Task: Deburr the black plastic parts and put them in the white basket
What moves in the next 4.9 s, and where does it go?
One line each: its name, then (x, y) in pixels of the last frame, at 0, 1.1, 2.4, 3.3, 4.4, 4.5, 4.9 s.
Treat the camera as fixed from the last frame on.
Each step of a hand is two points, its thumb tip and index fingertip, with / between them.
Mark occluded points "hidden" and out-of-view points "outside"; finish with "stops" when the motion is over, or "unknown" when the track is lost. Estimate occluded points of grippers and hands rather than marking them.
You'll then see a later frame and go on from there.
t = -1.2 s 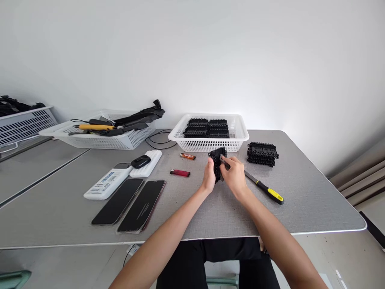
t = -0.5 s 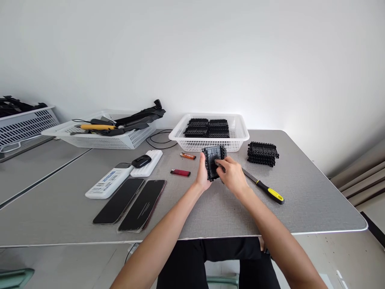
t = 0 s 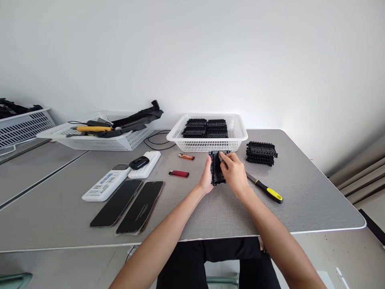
black plastic part: (218, 167) (207, 159) (210, 160) (213, 162) (210, 160) (211, 160) (212, 162)
folded gray sandpaper: (223, 161) (213, 173) (220, 167) (225, 161) (213, 177) (213, 177) (218, 174)
left hand: (209, 155)/(224, 153) (193, 149)/(211, 150) (197, 150)/(215, 147) (202, 152)/(219, 150) (197, 151)/(215, 153) (197, 151)/(215, 152) (199, 152)/(218, 151)
right hand: (224, 161)/(219, 153) (215, 175)/(209, 174) (220, 167)/(214, 162) (223, 159)/(217, 154) (214, 177)/(207, 180) (214, 178)/(209, 180) (221, 174)/(221, 179)

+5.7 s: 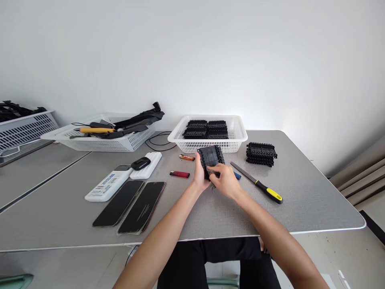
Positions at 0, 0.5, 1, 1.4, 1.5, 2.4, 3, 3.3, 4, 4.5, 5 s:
black plastic part: (211, 160) (216, 167) (208, 159) (211, 164) (213, 162) (216, 166) (201, 158) (219, 167) (204, 159) (220, 169) (216, 166)
folded gray sandpaper: (214, 174) (224, 163) (209, 175) (224, 164) (224, 163) (230, 161) (226, 170) (234, 158) (219, 180) (228, 161) (219, 175)
left hand: (197, 152)/(215, 149) (211, 156)/(224, 155) (199, 151)/(211, 152) (206, 152)/(214, 155) (212, 155)/(213, 154) (217, 157)/(216, 155) (200, 149)/(198, 148) (216, 157)/(218, 155) (197, 150)/(199, 151) (214, 157)/(218, 156) unknown
right hand: (214, 175)/(205, 168) (223, 163)/(216, 153) (210, 182)/(204, 177) (223, 164)/(215, 158) (223, 163)/(215, 158) (230, 162)/(224, 156) (224, 169)/(218, 165) (232, 157)/(227, 149) (219, 178)/(208, 178) (227, 162)/(219, 154) (218, 174)/(208, 171)

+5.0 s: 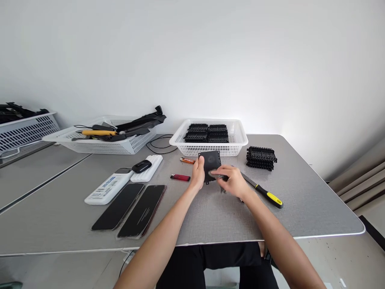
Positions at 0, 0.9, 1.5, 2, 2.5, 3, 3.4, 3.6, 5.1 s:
black plastic part: (217, 169) (211, 162) (217, 157) (224, 166) (220, 167) (220, 168) (212, 163) (208, 161) (212, 160)
folded gray sandpaper: (220, 178) (219, 185) (236, 162) (243, 156) (238, 161) (232, 164) (224, 170) (222, 174) (228, 169)
right hand: (219, 178)/(209, 174) (218, 185)/(206, 184) (235, 159)/(236, 155) (242, 155)/(242, 150) (236, 158)/(232, 153) (234, 164)/(226, 155) (228, 169)/(220, 163) (224, 174)/(218, 172) (233, 168)/(226, 173)

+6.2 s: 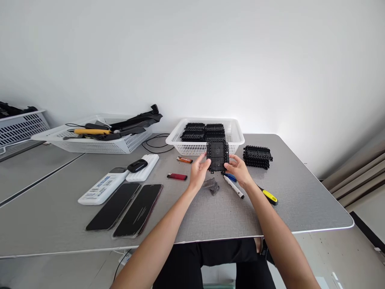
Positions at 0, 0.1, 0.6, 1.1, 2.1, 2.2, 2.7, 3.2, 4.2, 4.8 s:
white marker pen: (234, 187) (234, 187) (233, 188) (234, 157) (233, 161) (232, 161) (233, 161) (239, 164) (233, 169) (235, 162)
left hand: (210, 159)/(208, 152) (213, 161)/(213, 156) (209, 159)/(207, 155) (207, 159)/(204, 154) (215, 162)/(214, 155) (216, 162)/(214, 155) (217, 163)/(215, 156) (215, 162)/(213, 155) (215, 162)/(214, 157) (219, 165)/(218, 161)
right hand: (224, 164)/(227, 157) (224, 163)/(226, 159) (231, 189)/(234, 183) (236, 156)/(235, 152) (223, 163)/(224, 168) (223, 163)/(224, 168) (224, 163)/(225, 168) (229, 162)/(230, 163) (224, 166)/(224, 167) (231, 161)/(227, 155)

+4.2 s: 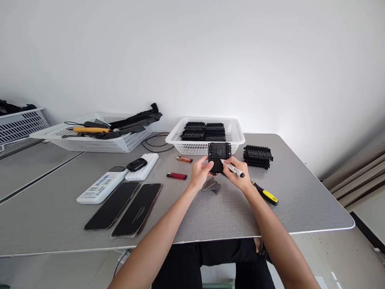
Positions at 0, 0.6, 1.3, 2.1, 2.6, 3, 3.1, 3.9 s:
black plastic part: (220, 157) (223, 160) (220, 157) (196, 153) (216, 166) (213, 123) (213, 125) (214, 136)
white marker pen: (233, 169) (235, 162) (242, 160) (211, 176) (220, 185) stops
left hand: (215, 162)/(214, 156) (219, 164)/(218, 160) (214, 161)/(213, 159) (188, 156)/(190, 159) (209, 158)/(211, 162) (203, 126)/(200, 117) (205, 126)/(203, 119) (206, 136)/(206, 135)
right hand: (224, 166)/(224, 167) (231, 161)/(227, 155) (236, 159)/(232, 150) (219, 185)/(211, 175) (225, 153)/(225, 161) (223, 124)/(225, 130) (223, 124)/(224, 129) (221, 133)/(224, 136)

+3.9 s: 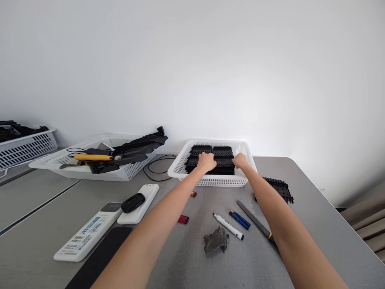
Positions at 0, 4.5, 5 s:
right hand: (230, 158)/(234, 161) outside (288, 204)/(279, 190)

